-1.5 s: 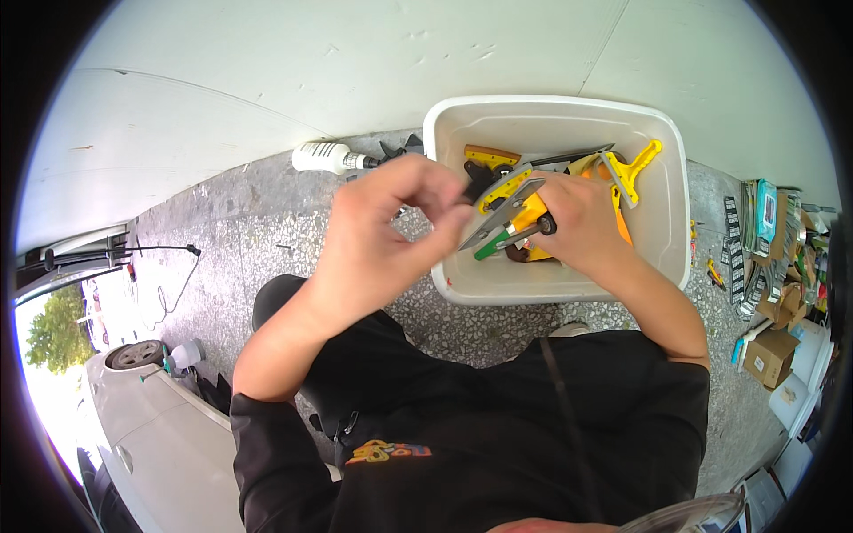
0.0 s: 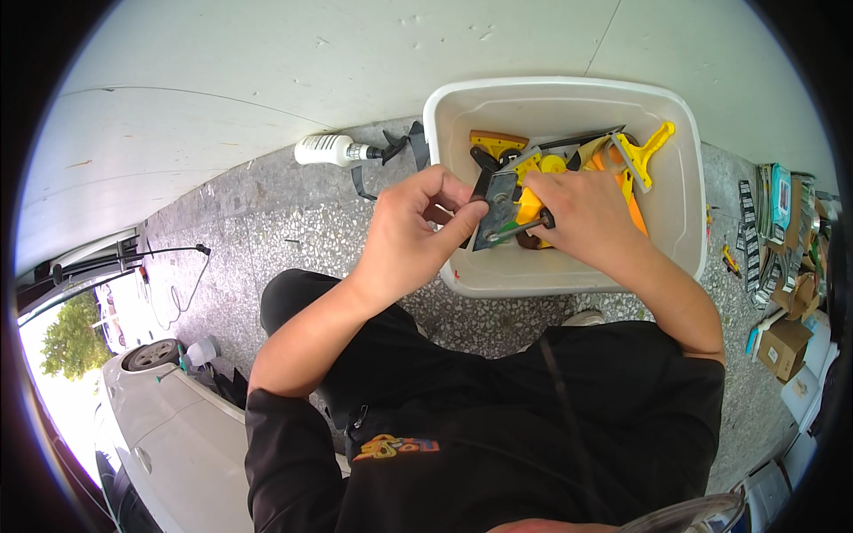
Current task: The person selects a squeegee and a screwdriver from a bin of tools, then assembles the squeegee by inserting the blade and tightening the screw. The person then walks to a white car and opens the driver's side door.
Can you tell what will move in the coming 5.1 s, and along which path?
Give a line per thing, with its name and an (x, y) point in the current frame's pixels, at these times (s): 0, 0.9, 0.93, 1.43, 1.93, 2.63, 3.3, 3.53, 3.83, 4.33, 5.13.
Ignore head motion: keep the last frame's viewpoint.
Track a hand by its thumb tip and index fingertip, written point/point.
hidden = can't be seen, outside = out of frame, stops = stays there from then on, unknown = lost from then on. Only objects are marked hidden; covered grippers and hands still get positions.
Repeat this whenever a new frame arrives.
scraper with yellow and blue handle: (528, 204) (531, 201) (531, 201) (534, 196) (479, 219) (448, 229) (465, 237) (479, 252) (485, 249) (488, 253) (490, 258)
black-handled screwdriver: (537, 221) (539, 217) (539, 216) (548, 204) (533, 228) (585, 127) (593, 113) (544, 120) (544, 141) (547, 146) (547, 150)
long metal scraper blade: (478, 195) (479, 197) (479, 196) (482, 184) (474, 127) (450, 130) (491, 150) (515, 179) (512, 170) (515, 178) (527, 195)
left hand: (481, 212)/(469, 207) (476, 214)/(468, 216) (476, 215)/(468, 217) (471, 195)/(475, 187) (424, 158)/(480, 149) (436, 172)/(457, 173) (465, 184)/(474, 189) (493, 204)/(479, 228) (499, 206)/(474, 231) (501, 208)/(476, 234) (501, 218)/(479, 240)
right hand: (532, 221)/(538, 192) (538, 219)/(547, 189) (538, 219)/(546, 190) (528, 222)/(534, 180) (513, 241)/(482, 202) (500, 147)/(507, 150) (525, 133)/(526, 138) (482, 141)/(496, 149) (487, 161)/(499, 163) (487, 158)/(507, 158) (497, 171)/(519, 170)

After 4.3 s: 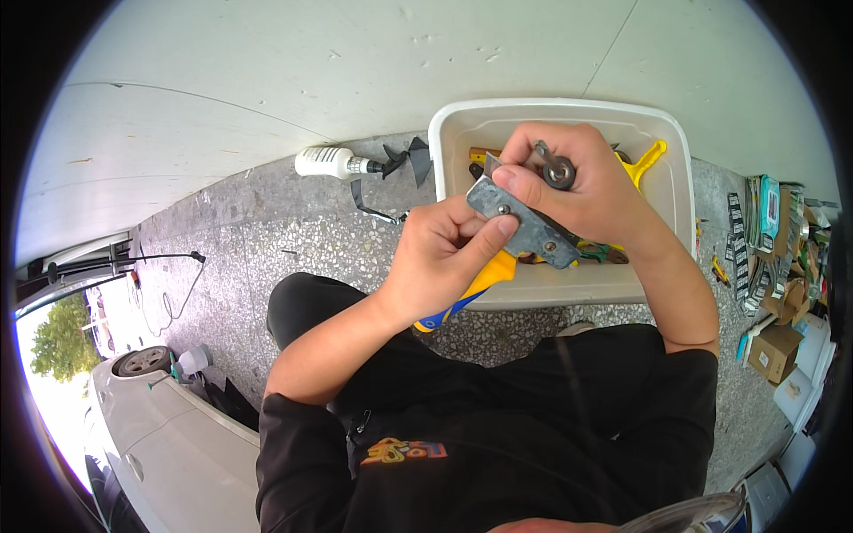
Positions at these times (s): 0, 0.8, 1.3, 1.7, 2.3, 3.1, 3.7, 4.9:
scraper with yellow and blue handle: (496, 266) (498, 272) (500, 273) (504, 276) (494, 205) (539, 215) (542, 218) (552, 208)
black-handled screwdriver: (554, 169) (554, 173) (554, 173) (560, 174) (619, 167) (655, 170) (654, 167) (670, 164)
long metal scraper blade: (525, 199) (535, 214) (540, 218) (545, 223) (483, 124) (533, 128) (535, 128) (536, 120)
left hand: (509, 225)/(485, 249) (508, 235)/(487, 255) (515, 233)/(494, 254) (515, 234)/(499, 254) (453, 162)/(477, 153) (434, 123)/(498, 129) (446, 122)/(503, 132) (516, 159)/(583, 208)
right hand: (501, 180)/(517, 180) (510, 192)/(527, 191) (510, 190)/(526, 189) (512, 193)/(523, 188) (563, 135)/(551, 146) (611, 123)/(604, 148) (611, 122)/(608, 149) (635, 122)/(616, 143)

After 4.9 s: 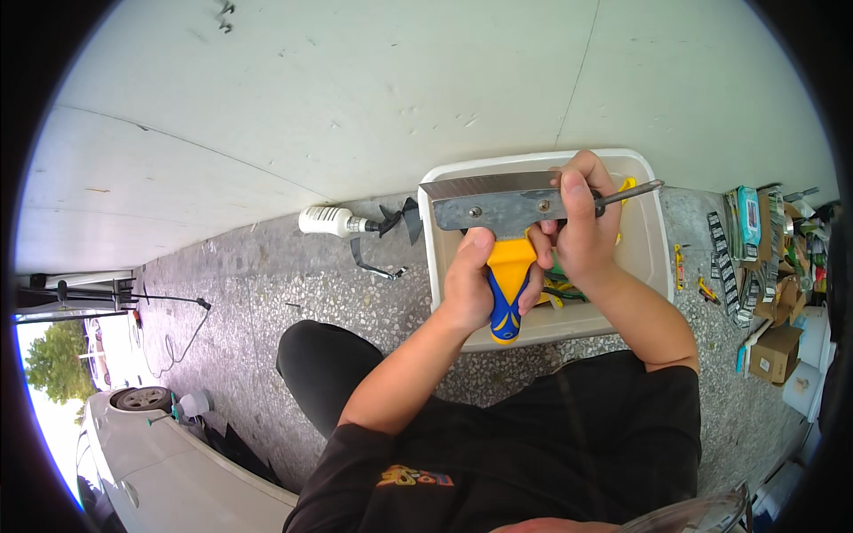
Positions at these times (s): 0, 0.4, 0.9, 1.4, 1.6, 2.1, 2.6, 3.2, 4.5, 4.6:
scraper with yellow and blue handle: (510, 253) (464, 247) (389, 280) (389, 272) (387, 274) (393, 282) (397, 274) (412, 268) (379, 277) (386, 282)
black-handled screwdriver: (606, 201) (580, 189) (488, 229) (484, 229) (483, 227) (475, 241) (471, 211) (472, 246) (476, 238) (467, 254)
long metal scraper blade: (493, 184) (421, 180) (358, 248) (371, 252) (365, 243) (388, 264) (405, 242) (442, 253) (358, 223) (369, 225)
left hand: (476, 217)/(541, 250) (417, 231)/(497, 246) (362, 258)/(394, 211) (366, 259)/(385, 205) (364, 248)/(385, 212) (374, 237)/(385, 226) (386, 222)/(398, 213) (420, 232)/(428, 223) (351, 245)/(381, 257) (363, 253)/(393, 267)
right hand: (571, 173)/(561, 193) (554, 201)/(561, 177) (512, 245)/(497, 205) (511, 248)/(494, 207) (518, 243)/(493, 202) (493, 262)/(496, 246) (475, 233)/(487, 214) (463, 275)/(487, 277) (507, 254)/(504, 225) (495, 270)/(494, 239)

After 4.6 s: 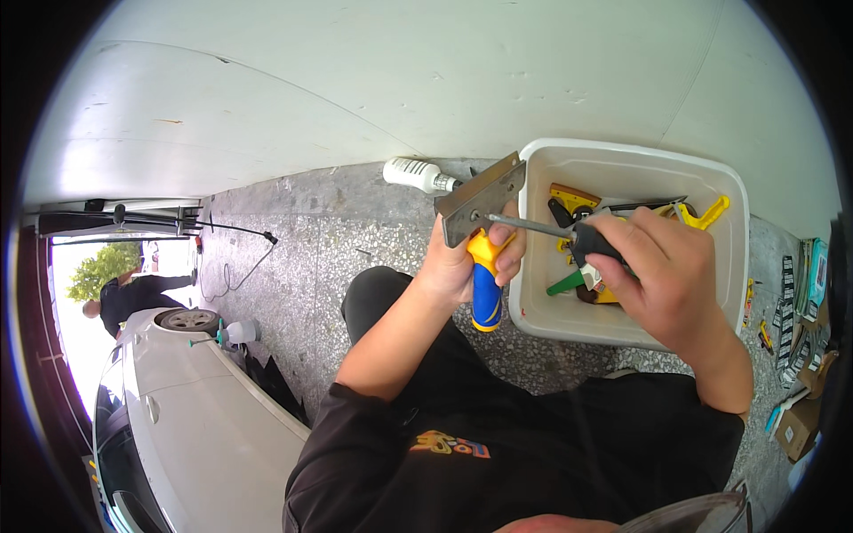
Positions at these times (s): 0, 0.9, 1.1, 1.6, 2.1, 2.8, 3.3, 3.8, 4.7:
scraper with yellow and blue handle: (484, 247) (486, 245) (486, 242) (489, 239) (490, 243) (503, 222) (516, 231) (440, 244) (182, 330)
black-handled screwdriver: (574, 236) (572, 234) (573, 234) (577, 232) (576, 233) (582, 207) (585, 241) (630, 239) hidden
long metal scraper blade: (476, 183) (486, 180) (488, 178) (491, 177) (497, 188) (525, 167) (556, 199) (376, 232) (182, 291)
left hand: (468, 211)/(492, 233) (474, 201)/(503, 200) (466, 199)/(498, 205) (462, 191)/(497, 203) (475, 205)/(492, 208) (514, 183)/(507, 194) (544, 215)/(530, 213) (442, 203)/(446, 208) (143, 359)/(168, 346)
right hand: (598, 259)/(605, 227) (593, 262)/(604, 231) (594, 261)/(606, 230) (601, 256)/(612, 227) (592, 259)/(603, 240) (584, 223)/(589, 213) (560, 255)/(586, 265) (629, 263)/(633, 259) (185, 371)/(193, 376)

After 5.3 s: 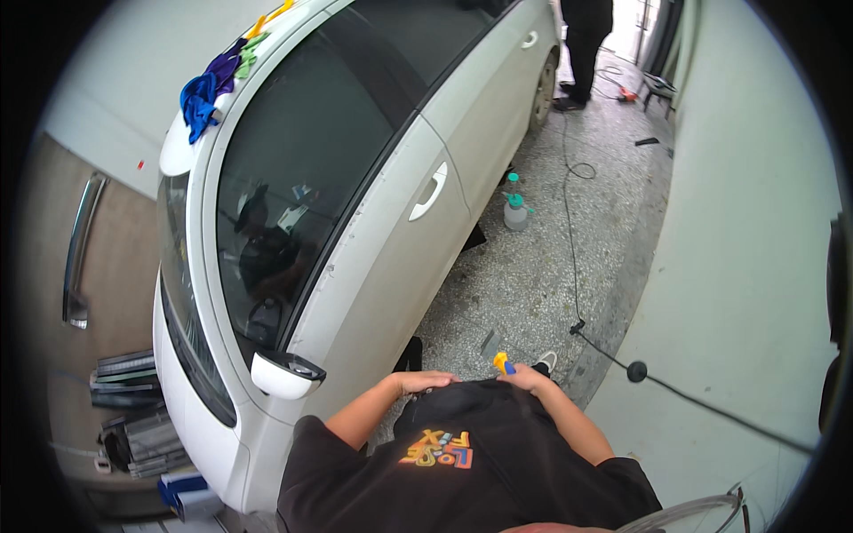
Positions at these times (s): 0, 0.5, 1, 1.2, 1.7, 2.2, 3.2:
scraper with yellow and blue handle: (501, 361) (535, 273) (609, 179) (596, 156) (548, 130) (521, 199) (485, 226)
white car driver's door: (353, 247) (353, 247) (367, 271) (372, 270) (427, 390) (486, 424) (462, 466)
pump spray bottle with teal top: (516, 213) (516, 213) (516, 213) (516, 213) (516, 213) (516, 213) (506, 252)
left hand: (448, 381)/(462, 386) (471, 300)/(491, 316) (459, 211)/(440, 216) (456, 210)/(445, 219) (562, 304)/(548, 322) (759, 371)/(750, 425) (553, 307)/(549, 331)
right hand: (501, 377)/(507, 379) (540, 288)/(547, 288) (606, 193)/(609, 194) (596, 171)/(599, 171) (556, 135)/(559, 134) (530, 196)/(520, 197) (501, 220)/(500, 224)

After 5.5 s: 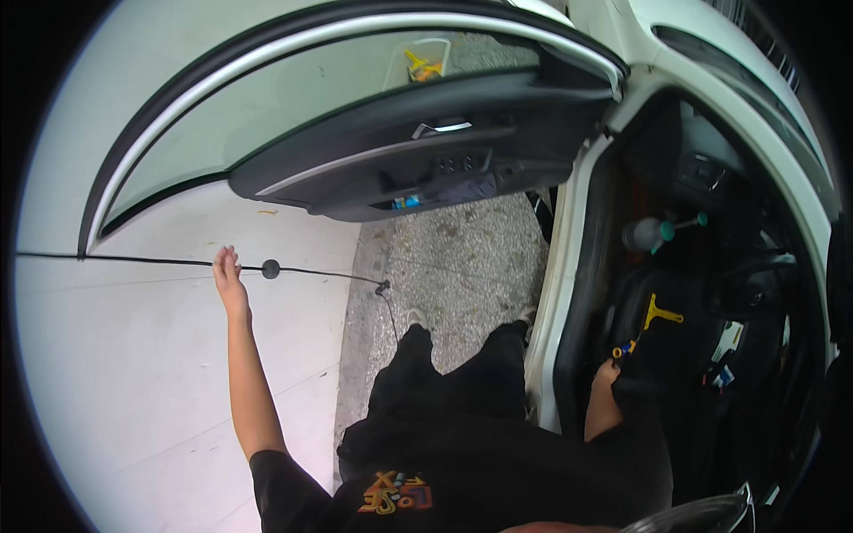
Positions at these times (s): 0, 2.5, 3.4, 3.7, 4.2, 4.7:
roll of clear tape: hidden hidden hidden (441, 85) (408, 5) (398, 98)
left hand: (228, 258)/(228, 250) (341, 203)/(346, 213) (361, 136)/(361, 146) (362, 130)/(362, 140) (354, 126)/(359, 129) (415, 68)/(432, 75)
right hand: (610, 358)/(611, 363) (486, 136)/(494, 140) (450, 92)/(450, 92) (442, 87)/(443, 89) outside/(417, 4) (405, 100)/(412, 101)

